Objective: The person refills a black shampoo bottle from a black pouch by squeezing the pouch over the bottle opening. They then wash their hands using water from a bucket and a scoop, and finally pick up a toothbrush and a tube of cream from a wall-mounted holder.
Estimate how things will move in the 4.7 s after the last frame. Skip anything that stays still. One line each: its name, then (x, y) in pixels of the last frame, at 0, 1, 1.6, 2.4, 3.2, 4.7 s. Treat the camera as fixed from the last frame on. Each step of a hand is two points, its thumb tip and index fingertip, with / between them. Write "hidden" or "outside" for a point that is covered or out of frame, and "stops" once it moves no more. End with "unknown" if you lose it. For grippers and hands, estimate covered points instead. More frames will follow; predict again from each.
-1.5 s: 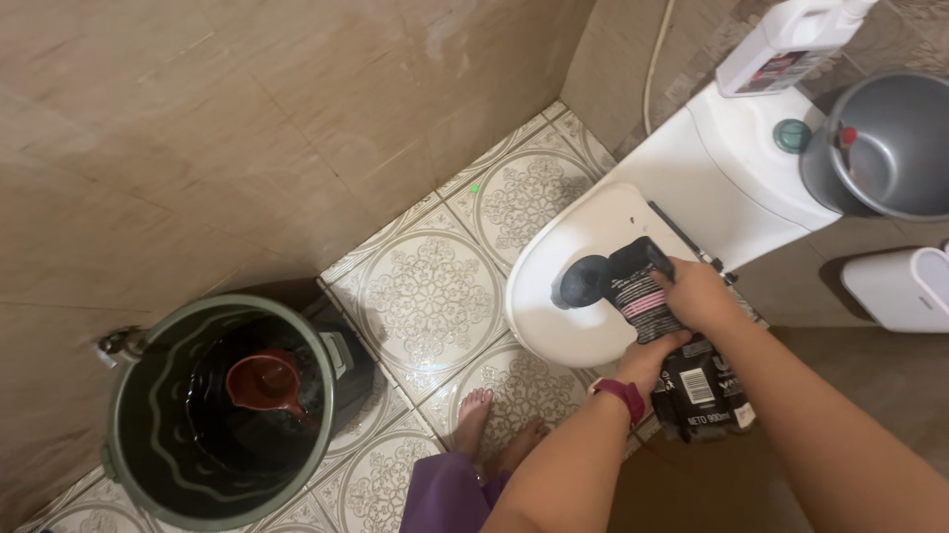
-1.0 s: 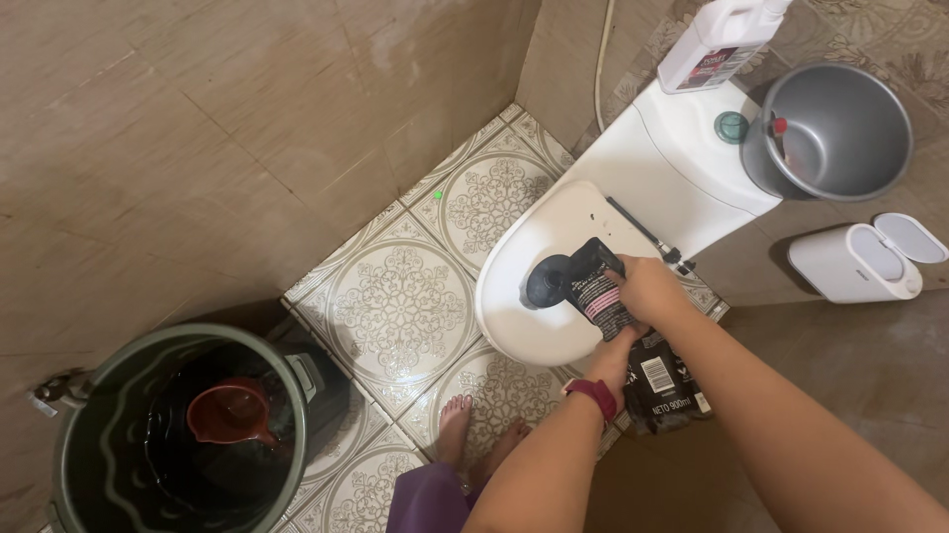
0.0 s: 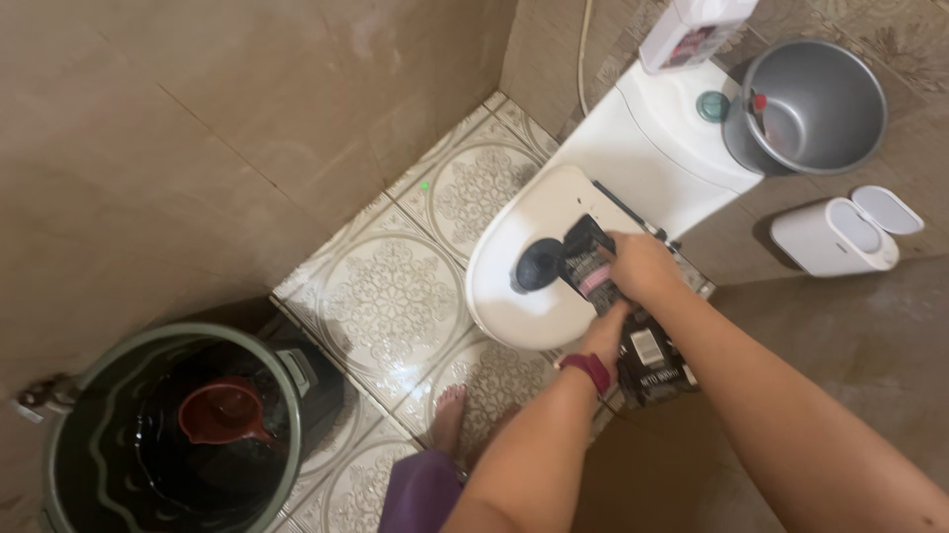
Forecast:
left hand: (631, 300)/(645, 306) (631, 294)/(646, 302) (629, 290)/(647, 298) (628, 289)/(646, 302) (641, 323)/(661, 320) (639, 318)/(654, 322)
right hand: (602, 250)/(606, 240) (603, 250)/(597, 238) (613, 254)/(594, 237) (612, 257)/(592, 236) stops

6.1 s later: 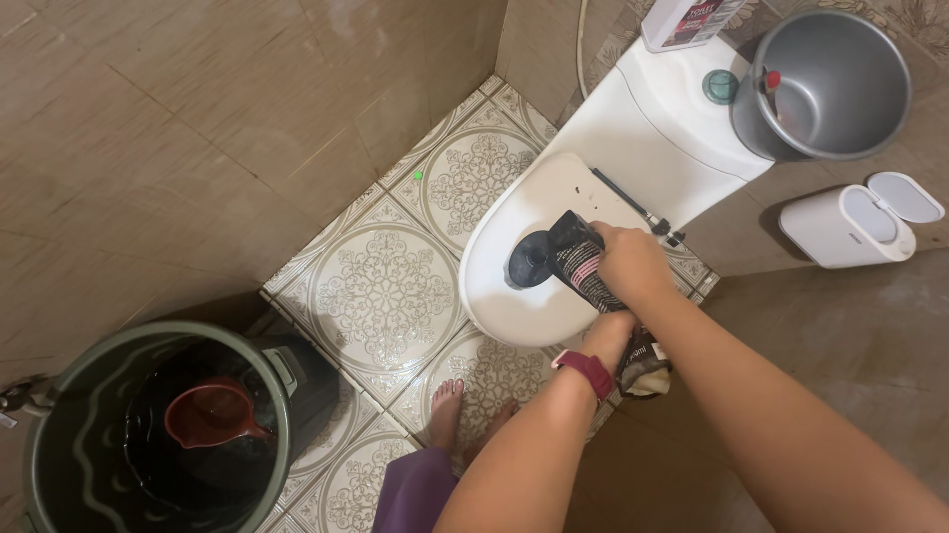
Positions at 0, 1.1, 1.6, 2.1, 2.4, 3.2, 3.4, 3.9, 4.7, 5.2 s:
black refill pouch with pink stripe: (609, 301) (608, 302) (606, 298) (605, 295) (602, 293) (608, 302) (611, 305) (613, 313) (602, 302) (702, 268)
left hand: (652, 314)/(647, 337) (639, 319)/(662, 322) (644, 339)/(650, 345) (652, 324)/(649, 328) (646, 325)/(644, 329) (578, 263)/(606, 268) (576, 258)/(610, 272) (581, 263)/(608, 277) (589, 259)/(589, 261) (687, 224)/(667, 219)
right hand: (608, 249)/(591, 225) (605, 248)/(589, 223) (610, 249)/(595, 223) (607, 247)/(590, 223) (603, 248)/(588, 225) (597, 246)/(595, 236) (575, 245)/(590, 242) (592, 254)/(587, 239) (607, 245)/(612, 243) (763, 267)/(739, 253)

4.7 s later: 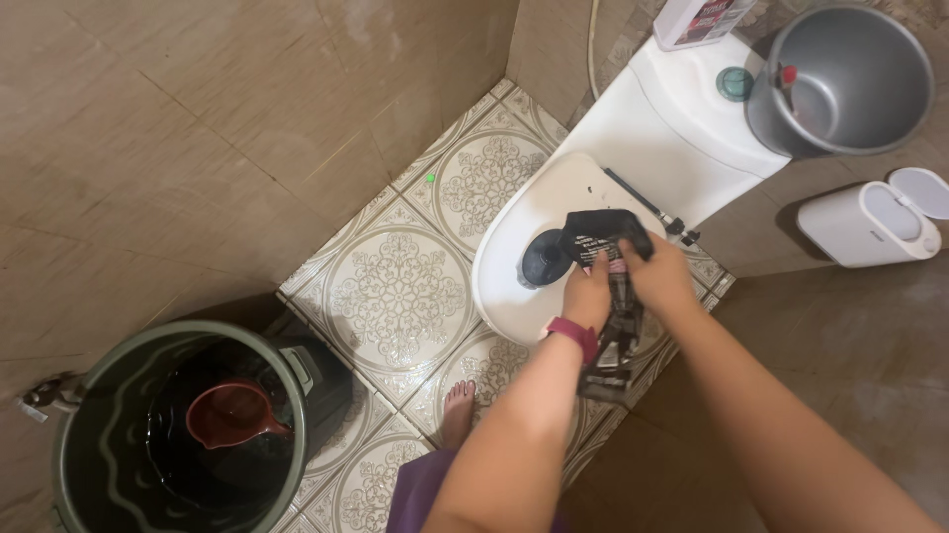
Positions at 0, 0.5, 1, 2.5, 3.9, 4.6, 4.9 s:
black refill pouch with pink stripe: (615, 299) (715, 265) (893, 94) hidden hidden outside outside
left hand: (602, 256)/(603, 258) (701, 221)/(681, 216) (761, 256)/(744, 181) unknown
right hand: (621, 242)/(626, 239) (778, 264)/(754, 249) (749, 239)/(729, 228) unknown

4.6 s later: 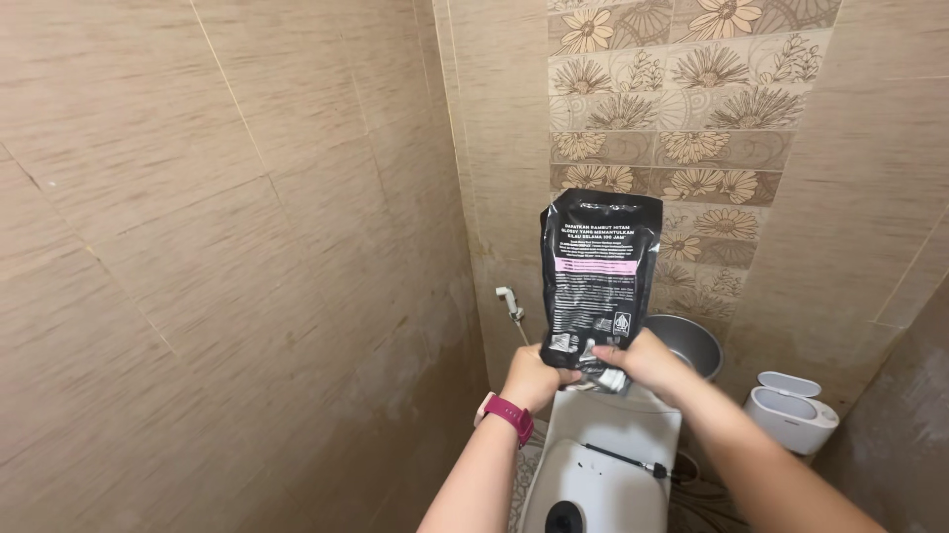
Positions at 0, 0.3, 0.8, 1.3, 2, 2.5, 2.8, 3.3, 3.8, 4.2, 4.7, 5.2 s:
black refill pouch with pink stripe: (596, 287) (592, 302) (595, 362) (644, 477) (648, 523) outside outside outside (658, 529) (660, 527) (652, 527) (639, 522)
left hand: (579, 375)/(577, 356) (575, 361)/(573, 353) (591, 372)/(594, 359) (620, 456)/(627, 453) (604, 498)/(626, 499) (590, 517)/(622, 505) (587, 517)/(614, 505) (591, 512)/(609, 495) (591, 507)/(605, 492) (603, 519)/(628, 522) (585, 500)/(597, 495) (577, 511)/(586, 507)
right hand: (593, 353)/(588, 340) (596, 359)/(585, 350) (608, 386)/(596, 383) (629, 436)/(626, 437) (606, 489)/(612, 485) (586, 507)/(602, 500) (582, 507)/(596, 498) (585, 511)/(597, 503) (587, 511)/(595, 502) (588, 511)/(595, 500) (585, 497)/(588, 490) (582, 489)/(584, 482)

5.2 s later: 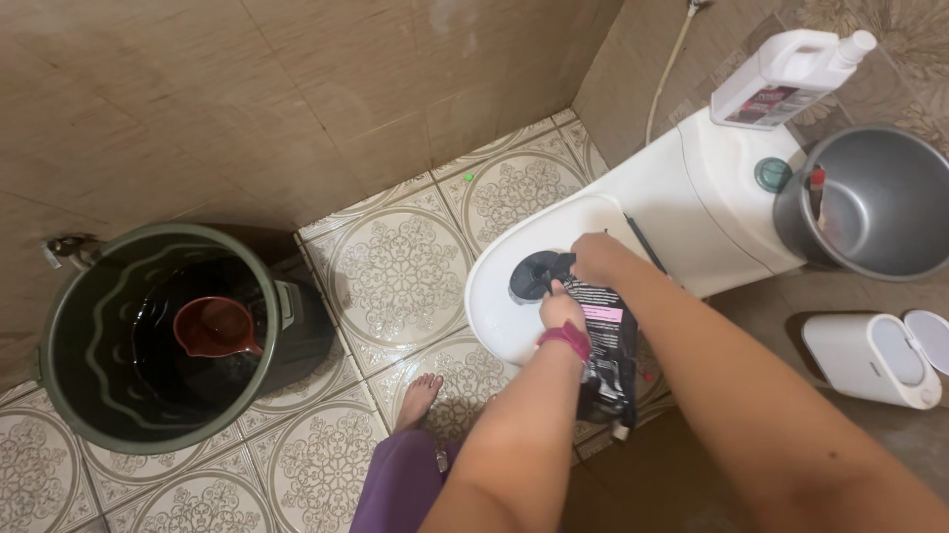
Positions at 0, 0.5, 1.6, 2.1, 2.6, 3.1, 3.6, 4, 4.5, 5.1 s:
black refill pouch with pink stripe: (605, 338) (610, 339) (614, 332) (606, 341) (627, 356) (627, 366) (619, 369) (617, 371) (616, 367) (628, 346)
left hand: (554, 284)/(566, 286) (557, 276)/(572, 275) (596, 307)/(606, 309) (591, 320)/(595, 314) (564, 285)/(594, 291) (592, 309)/(599, 305) (586, 299)/(590, 294) (583, 304)/(585, 297) (580, 299)/(585, 290) (625, 290)/(625, 285)
right hand: (577, 271)/(584, 265) (555, 278)/(577, 269) (580, 263)/(588, 254) (621, 291)/(621, 270) (606, 326)/(594, 290) (597, 305)/(596, 306) (575, 297)/(594, 295) (574, 291)/(586, 295) (559, 281)/(576, 289) (659, 347)/(666, 309)

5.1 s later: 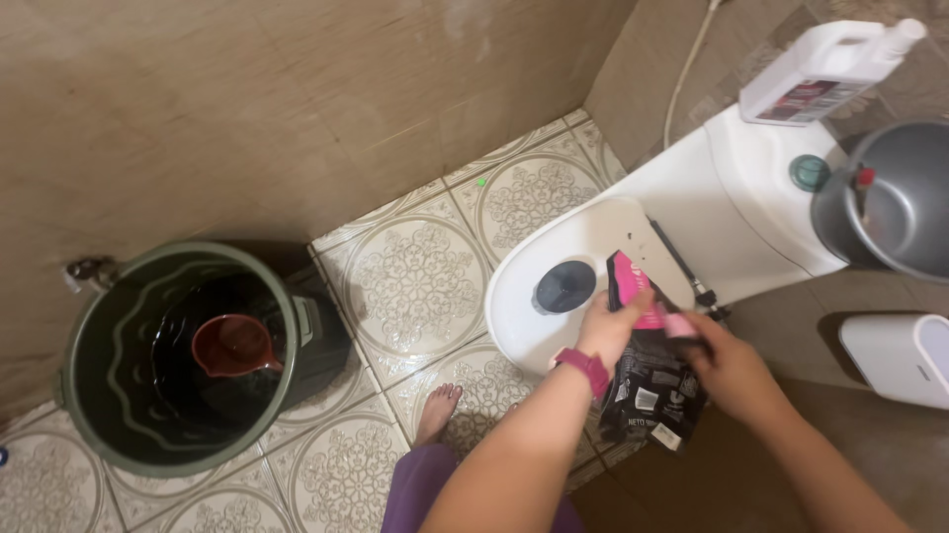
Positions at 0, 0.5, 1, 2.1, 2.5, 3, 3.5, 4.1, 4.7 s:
black refill pouch with pink stripe: (652, 355) (735, 334) (769, 131) (570, 147) (548, 151) (570, 141) (577, 205) (586, 228) (577, 248)
black pump dispenser with tube: (682, 266) (682, 266) (711, 274) (683, 277) (679, 308) (755, 325) (588, 363) (583, 284) (568, 279)
left hand: (649, 299)/(648, 293) (680, 316)/(678, 314) (687, 150)/(681, 146) (542, 154)/(537, 153) (516, 163)/(505, 140) (523, 178)/(569, 129) (527, 267)/(562, 212) (584, 311)/(571, 242) (564, 297)/(566, 261)
right hand: (684, 356)/(690, 315) (806, 341)/(778, 340) (735, 330)/(731, 322) (681, 307)/(695, 296) (676, 316)/(675, 317) (740, 329)/(742, 324) (577, 316)/(554, 323) (603, 317)/(595, 320) (566, 296)/(565, 283)

